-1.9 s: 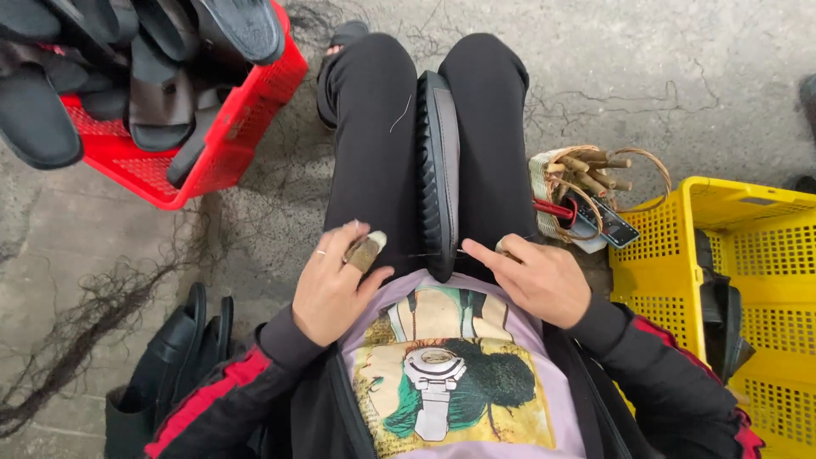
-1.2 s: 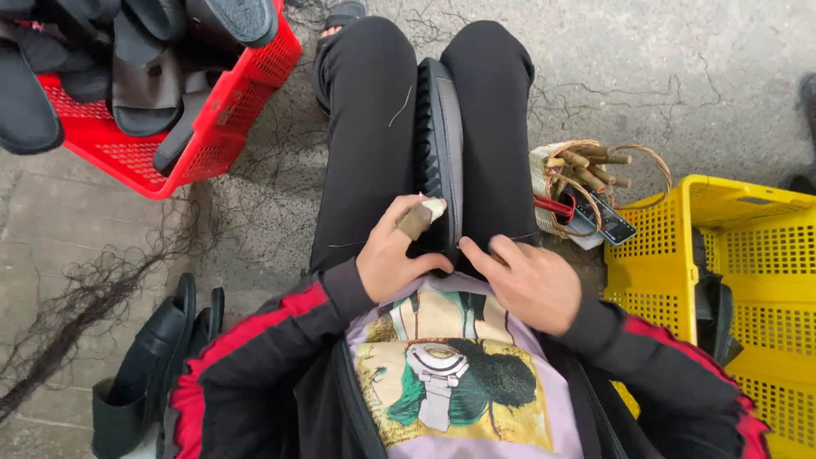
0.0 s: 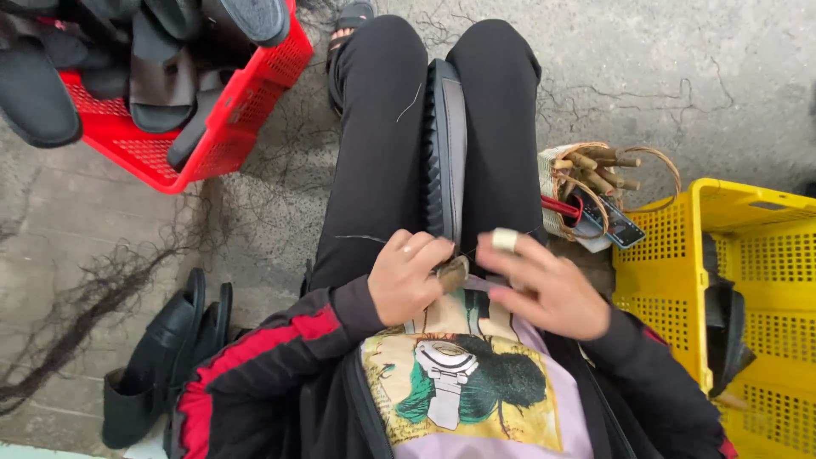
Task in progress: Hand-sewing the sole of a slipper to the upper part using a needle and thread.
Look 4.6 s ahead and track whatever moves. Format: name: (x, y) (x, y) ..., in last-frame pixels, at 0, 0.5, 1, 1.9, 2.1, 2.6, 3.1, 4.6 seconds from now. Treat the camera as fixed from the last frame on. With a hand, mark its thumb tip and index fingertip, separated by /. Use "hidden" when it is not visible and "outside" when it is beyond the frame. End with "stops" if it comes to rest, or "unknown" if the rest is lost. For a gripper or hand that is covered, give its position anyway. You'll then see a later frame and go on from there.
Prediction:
black slipper with ridged sole: (445, 159) (445, 167) (447, 162) (444, 177) (444, 177) (432, 175) (442, 174) (442, 174)
wooden-handled sewing awl: hidden (493, 302) hidden hidden (493, 260) (472, 257) (485, 270) (490, 273)
dark sewing thread: (360, 237) (361, 244) (385, 238) (427, 227) (413, 236) (353, 204) (326, 256) (422, 212)
left hand: (469, 274)/(455, 272) (477, 317)/(465, 304) (458, 259)/(469, 206) (385, 121)/(391, 172) (371, 174)/(357, 130) (448, 270)/(431, 220) (437, 274)/(443, 258) (399, 129)/(409, 193)
right hand: (493, 292)/(478, 256) (476, 309)/(467, 288) unknown

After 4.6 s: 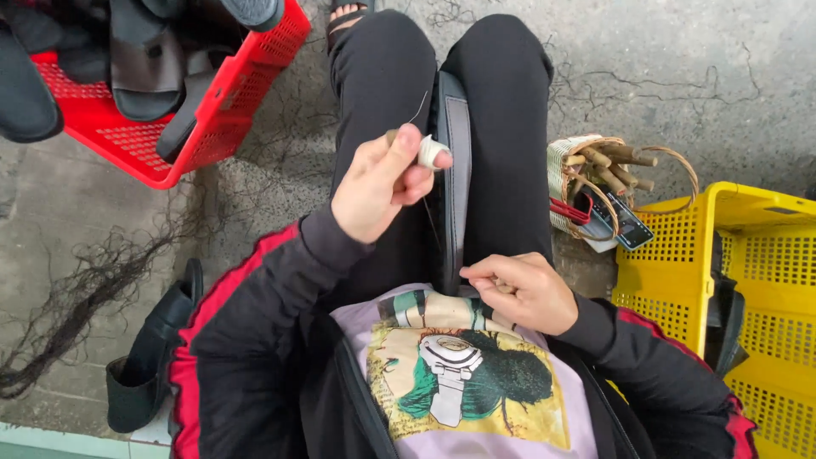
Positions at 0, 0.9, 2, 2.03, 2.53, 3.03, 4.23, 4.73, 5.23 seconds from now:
black slipper with ridged sole: (453, 181) (448, 182) (447, 186) (447, 186) (447, 181) (448, 179) (442, 181) (448, 182) (439, 172)
wooden-handled sewing awl: (500, 283) (459, 263) (455, 265) (454, 265) (554, 262) hidden (493, 256) (463, 257) (550, 258)
dark sewing thread: (431, 223) (350, 201) (334, 255) (333, 258) (485, 259) (505, 262) (346, 189) (341, 248) (343, 249)
left hand: (409, 139)/(418, 205) (459, 283)/(421, 256) (444, 295)/(422, 276) (443, 306)/(429, 289) (462, 272)/(460, 244) (455, 301)/(450, 292) (445, 273)/(428, 223) (433, 287)/(434, 276) (455, 278)/(468, 250)
right hand: (482, 289)/(468, 284) (475, 270)/(461, 251) (471, 276)/(462, 256) (471, 275)/(463, 255) (547, 277)/(507, 251) (699, 259)/(701, 225) (496, 261)/(457, 247) (471, 267)/(463, 250) (553, 278)/(506, 258)

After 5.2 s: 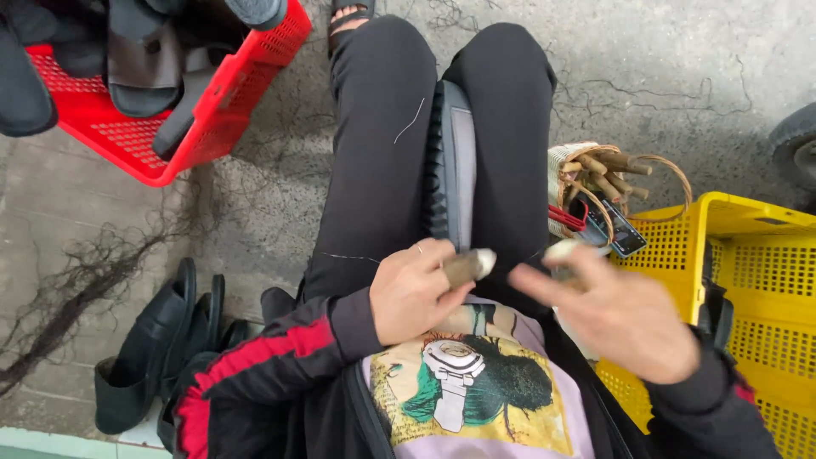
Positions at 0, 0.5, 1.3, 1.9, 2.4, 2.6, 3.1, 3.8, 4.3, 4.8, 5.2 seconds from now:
black slipper with ridged sole: (451, 181) (453, 185) (455, 197) (446, 196) (453, 196) (447, 189) (447, 191) (458, 195) (458, 195) (448, 199) (450, 198)
wooden-handled sewing awl: (561, 273) (534, 273) (490, 274) (450, 266) (463, 268) (577, 261) (492, 273) (521, 299) (504, 264) (456, 260) (461, 261)
dark sewing thread: (352, 258) (509, 259) (420, 229) (491, 218) (501, 220) (499, 271) (522, 228) (538, 254) (425, 249) (531, 248) (341, 265)
left hand: (464, 290)/(479, 263) (454, 305)/(444, 287) (398, 144)/(383, 153) (458, 283)/(433, 236) (440, 286)/(431, 255) (463, 291)/(470, 256) (453, 316)/(457, 299) (443, 266)/(458, 251) (386, 191)/(386, 153) (461, 284)/(427, 243) (442, 284)/(436, 251)
right hand: (563, 292)/(516, 271) (776, 189)/(766, 183) (498, 281)/(467, 259) (477, 271)/(450, 253) (488, 282)/(467, 261) (559, 283)/(519, 264) (505, 286)/(488, 269) (502, 307)/(487, 282) (506, 269)/(470, 254) (480, 270)/(464, 254) (480, 275)/(467, 252)

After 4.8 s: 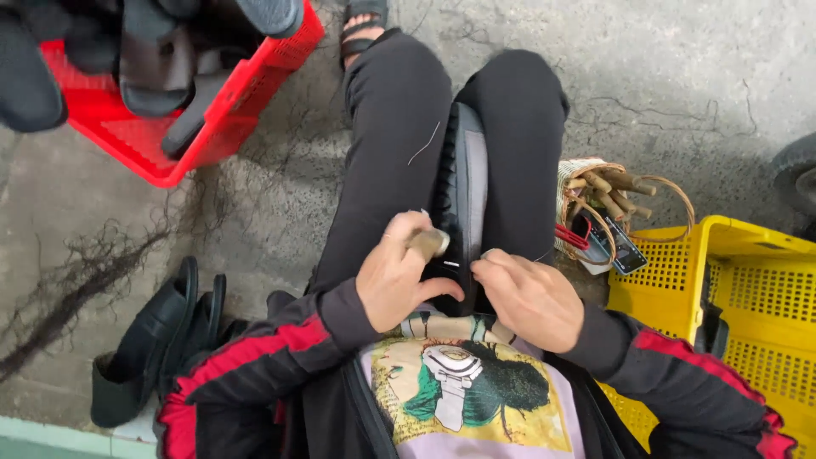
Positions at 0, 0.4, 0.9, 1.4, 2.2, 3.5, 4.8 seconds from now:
black slipper with ridged sole: (460, 205) (463, 204) (467, 202) (461, 206) (456, 206) (459, 205) (479, 199)
wooden-handled sewing awl: (464, 265) (470, 267) (514, 266) (462, 268) (528, 261) (464, 267) (536, 302)
dark sewing thread: (541, 256) (348, 266) (352, 220) (350, 235) (486, 279) (348, 271) (547, 245)
left hand: (470, 290)/(437, 248) (449, 289)/(444, 255) (431, 270)/(439, 227) (471, 292)/(443, 230) (434, 269)/(437, 242) (444, 284)/(437, 249) (451, 224)/(465, 250)
right hand: (488, 276)/(473, 260) (489, 281)/(477, 258) (520, 280)/(486, 252) (488, 271)/(465, 257) (559, 277)/(524, 247) (483, 280)/(470, 256) (512, 303)/(500, 298)

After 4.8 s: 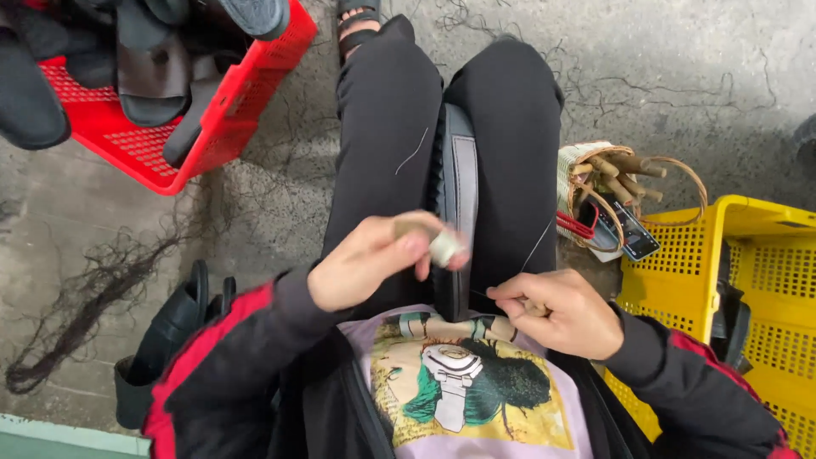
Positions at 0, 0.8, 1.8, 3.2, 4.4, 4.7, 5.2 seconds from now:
wooden-handled sewing awl: (528, 306) (495, 273) (461, 256) (575, 277) (515, 286) (501, 288) (504, 276)
dark sewing thread: (535, 249) (352, 238) (341, 269) (494, 269) (501, 265) (542, 253) (415, 239)
left hand: (428, 233)/(447, 257) (458, 295)/(437, 232) (440, 300)/(433, 291) (462, 284)/(467, 255) (457, 302)/(435, 276) (440, 282)/(442, 291) (359, 151)/(341, 134)
right hand: (504, 307)/(491, 303) (499, 278)/(462, 264) (476, 267)/(466, 249) (555, 295)/(514, 263) (760, 252)/(749, 243) (495, 315)/(486, 263) (497, 287)/(474, 260)

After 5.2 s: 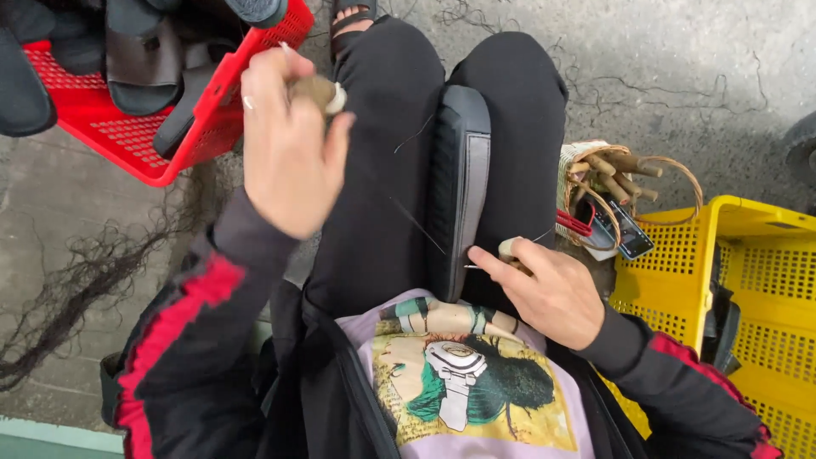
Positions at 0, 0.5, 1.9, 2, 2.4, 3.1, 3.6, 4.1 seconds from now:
wooden-handled sewing awl: (509, 265) (509, 262) (486, 263) (485, 265) (561, 276) (589, 248) (516, 281) (509, 252)
dark sewing thread: (418, 226) (356, 196) (330, 268) (334, 264) (352, 257) (493, 260) (452, 226) (367, 183)
left hand: (367, 131)/(349, 111) (457, 268)/(444, 208) (431, 285)/(446, 269) (435, 268)/(439, 245) (461, 281)/(475, 250) (468, 286)/(431, 249) (420, 104)/(453, 154) (474, 279)/(452, 194)
right hand: (501, 276)/(479, 249) (501, 262)/(471, 247) (477, 271)/(473, 241) (475, 271)/(474, 244) (563, 292)/(526, 267) (640, 271)/(618, 235) (501, 272)/(487, 265) (513, 259)/(477, 239)

